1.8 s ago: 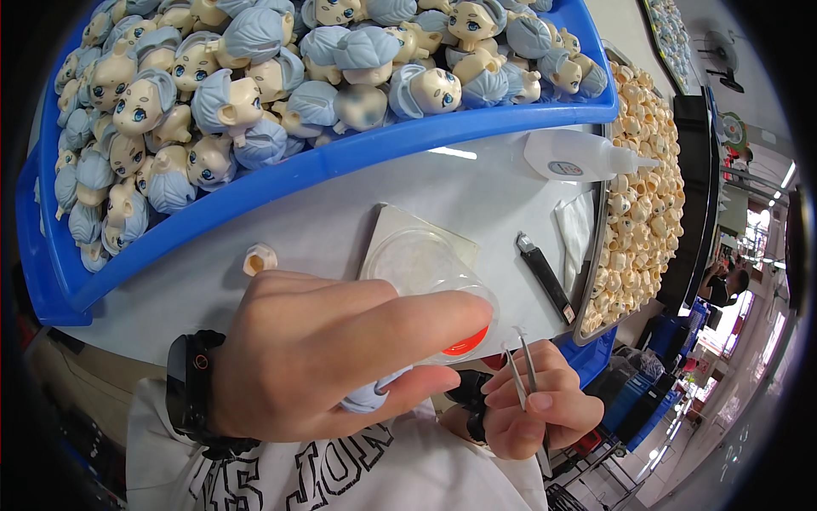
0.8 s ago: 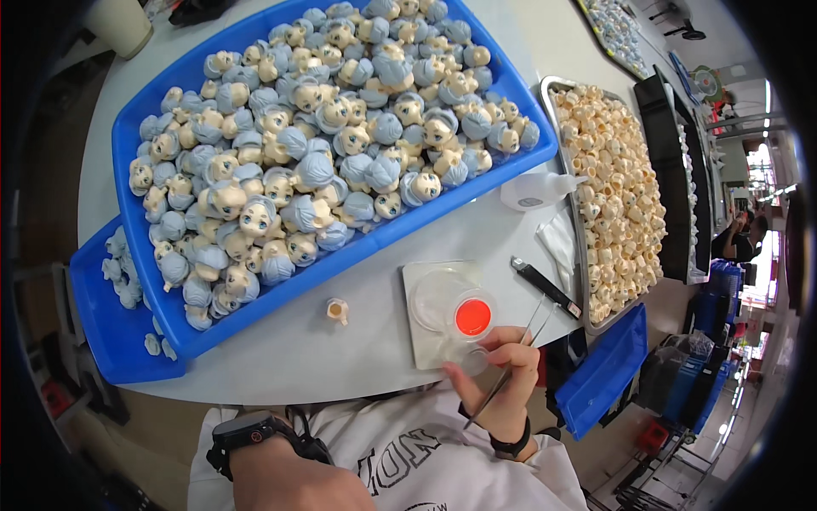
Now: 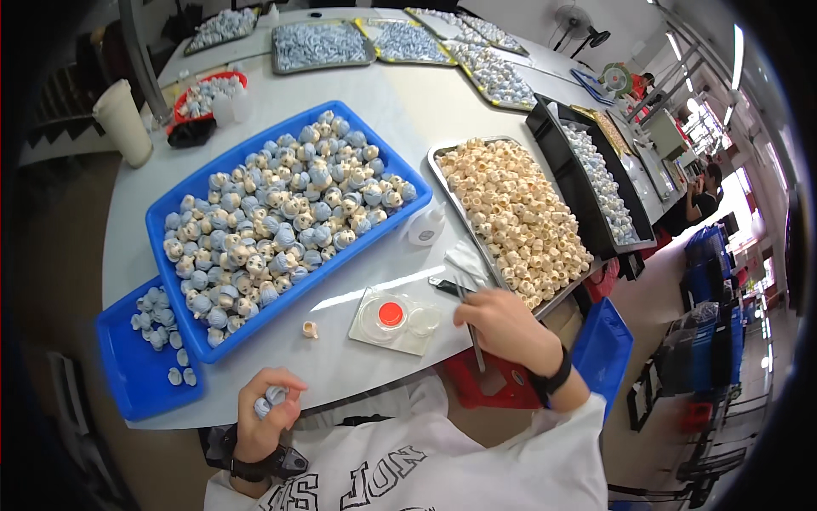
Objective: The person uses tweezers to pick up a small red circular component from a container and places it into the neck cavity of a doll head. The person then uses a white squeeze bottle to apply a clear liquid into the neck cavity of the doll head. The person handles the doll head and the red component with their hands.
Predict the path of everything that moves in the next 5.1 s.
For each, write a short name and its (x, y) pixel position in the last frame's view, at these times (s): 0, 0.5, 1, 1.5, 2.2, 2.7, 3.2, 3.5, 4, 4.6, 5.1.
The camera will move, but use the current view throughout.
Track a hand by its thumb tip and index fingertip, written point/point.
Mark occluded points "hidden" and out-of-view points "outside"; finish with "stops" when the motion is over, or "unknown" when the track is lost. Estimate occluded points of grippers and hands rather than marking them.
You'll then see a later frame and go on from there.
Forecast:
metal tweezers: (471, 327) (450, 293) stops
white squeeze bottle: (426, 226) (426, 226) (426, 226) (426, 226) (426, 226) (426, 226) (469, 257) (443, 317) (425, 313) stops
small cream doll part: (310, 330) (310, 330) (320, 402) (310, 383) (300, 373) (303, 369) (306, 360) stops
bunch of light blue doll hair pieces: (269, 401) (262, 407) (274, 411) (287, 396) (282, 390) (284, 391) (287, 382) stops
clear plastic stand with red cap and pad: (394, 321) (394, 321) (394, 321) (394, 321) (380, 301) (372, 299) stops
left hand: (290, 403)/(299, 389) (277, 402)/(284, 396) (291, 414)/(302, 399) (316, 394)/(327, 390) (313, 385)/(315, 381) (322, 390)/(317, 375) (324, 383)/(320, 371) (321, 380)/(317, 367) (322, 379)/(317, 365) (317, 376)/(313, 368) (323, 386)/(312, 364)
right hand: (479, 324)/(464, 323) (362, 383)/(343, 358) (335, 421)/(314, 398) (427, 358)/(455, 325) (408, 294)/(408, 265) (436, 252)/(445, 219) (463, 276)/(484, 250) (440, 346)/(442, 314) (435, 345)/(427, 301) (436, 342)/(429, 305) (440, 343)/(434, 306)

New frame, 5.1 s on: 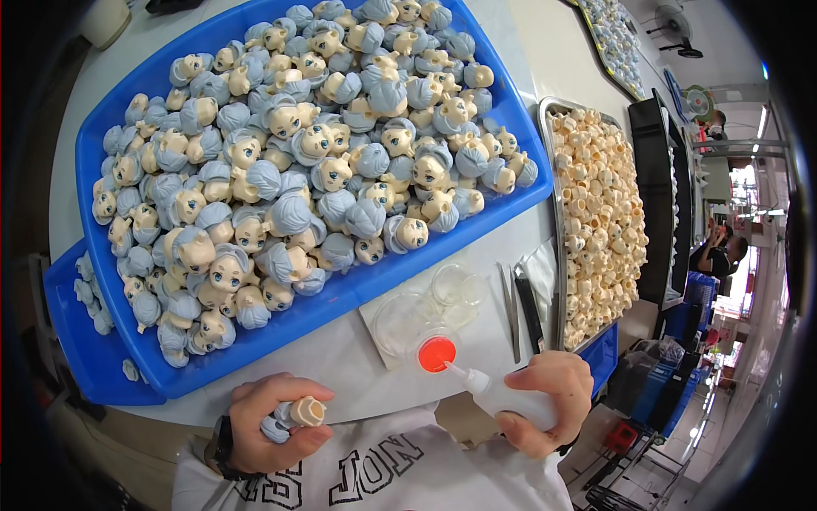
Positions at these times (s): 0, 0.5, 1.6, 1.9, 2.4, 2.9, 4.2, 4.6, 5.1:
white squeeze bottle: (511, 400) (509, 399) (511, 399) (511, 399) (510, 401) (500, 394) (526, 230) stops
small cream doll part: (309, 411) (309, 411) (311, 412) (311, 413) (312, 414) (311, 412) hidden (378, 449) (364, 454)
bunch of light blue doll hair pieces: (278, 423) (279, 423) (281, 424) (280, 424) (280, 425) (279, 424) (340, 441) (340, 447) (322, 447)
left hand: (334, 433)/(319, 393) (334, 432)/(320, 393) (334, 432)/(322, 394) (335, 433)/(322, 395) (336, 433)/(323, 396) (337, 431)/(323, 394) (382, 468)/(380, 442) (380, 468)/(382, 446) (372, 479)/(369, 450)
right hand: (500, 412)/(517, 378) (499, 413)/(517, 378) (497, 412)/(518, 377) (498, 413)/(517, 376) (498, 414)/(515, 375) (487, 413)/(497, 360) (377, 462)/(383, 450) (376, 455)/(389, 455) (375, 456)/(377, 455)

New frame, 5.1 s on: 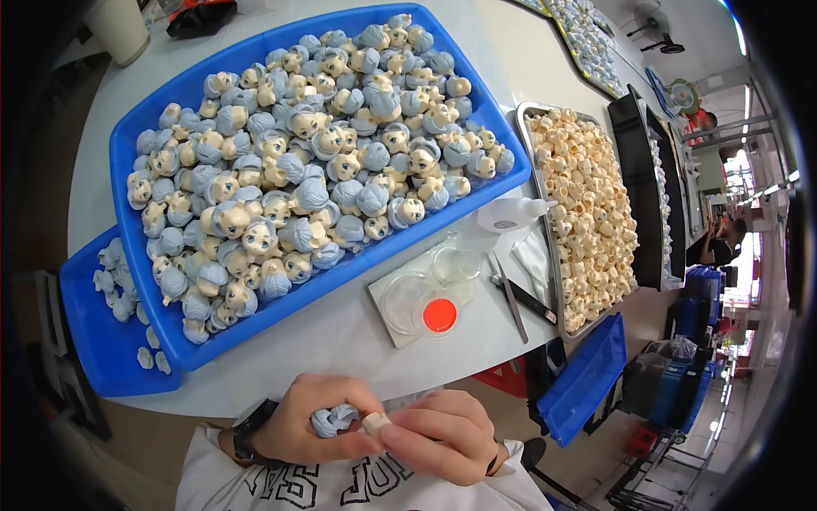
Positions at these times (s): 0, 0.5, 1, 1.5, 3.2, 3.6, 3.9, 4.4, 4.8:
small cream doll part: (375, 424) (470, 380) (445, 373) (444, 374) (443, 375) (452, 377) (478, 361) (480, 334) (478, 339)
bunch of light blue doll hair pieces: (334, 419) (325, 413) (327, 414) (327, 415) (332, 416) (331, 417) (323, 404) (382, 392) (379, 366)
left hand: (384, 449)/(380, 422) (379, 434)/(376, 408) (378, 428)/(377, 403) (378, 428)/(377, 404) (384, 430)/(381, 406) (381, 425)/(382, 406) (375, 400)/(371, 387) (428, 373)/(415, 333) (431, 380)/(397, 306)
right hand: (387, 431)/(388, 419) (441, 403)/(468, 372) (433, 390)/(452, 357) (431, 390)/(452, 356) (422, 393)/(451, 358) (429, 390)/(455, 363) (450, 374)/(485, 347) (461, 351)/(486, 319) (457, 350)/(490, 329)

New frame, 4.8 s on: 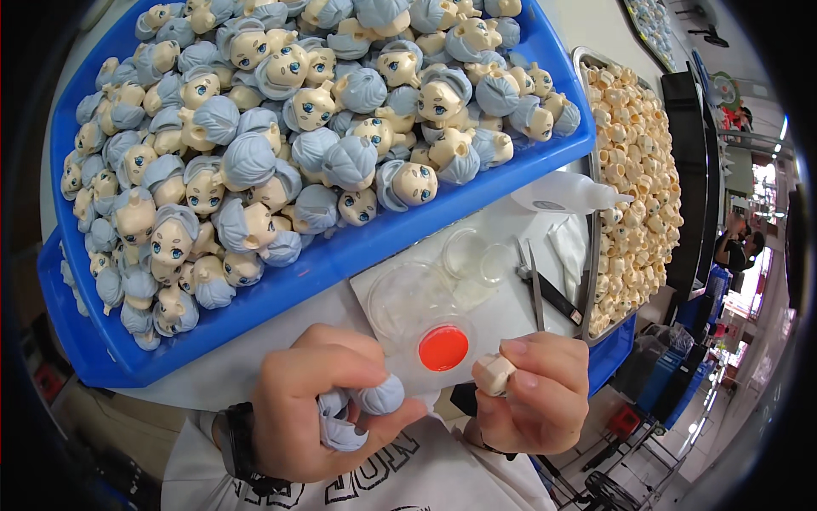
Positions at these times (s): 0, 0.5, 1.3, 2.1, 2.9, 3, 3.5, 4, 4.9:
small cream doll part: (493, 374) (487, 370) (487, 362) stops
bunch of light blue doll hair pieces: (354, 411) (350, 413) (369, 407) stops
left hand: (424, 423)/(383, 337) (422, 407)/(413, 364) (420, 384)/(412, 361) (416, 381)/(413, 365) (407, 374)/(413, 363) stops
right hand: (464, 377)/(512, 372) (458, 370)/(499, 371) (458, 361)/(493, 367) (455, 362)/(490, 368) (459, 365)/(488, 369) stops

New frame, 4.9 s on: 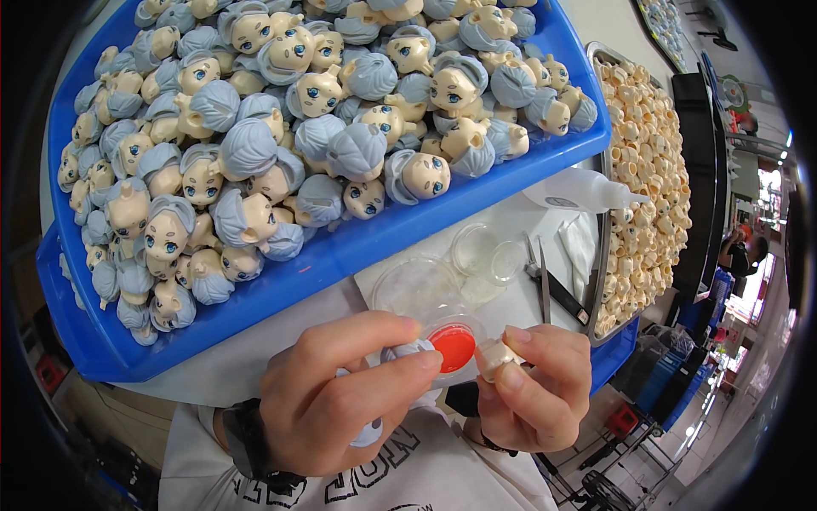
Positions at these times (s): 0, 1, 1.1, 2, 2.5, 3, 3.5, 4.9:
small cream doll part: (495, 360) (496, 361) (495, 361) (494, 360) (494, 361) (493, 360) (491, 360) (515, 393)
bunch of light blue doll hair pieces: (371, 409) (371, 410) (371, 410) (370, 411) (371, 410) (371, 409) (370, 408) (283, 461)
left hand: (415, 373)/(422, 363) (411, 374)/(421, 366) (410, 373)/(421, 365) (409, 372)/(427, 365) (409, 371)/(428, 364) (410, 373)/(427, 364) (411, 373)/(423, 362) (323, 508)/(332, 430)
right hand: (468, 362)/(497, 369) (467, 365)/(502, 370) (464, 362)/(500, 372) (462, 365)/(495, 374) (466, 366)/(494, 373) (464, 364)/(493, 374) (461, 363)/(492, 375) (492, 397)/(534, 387)

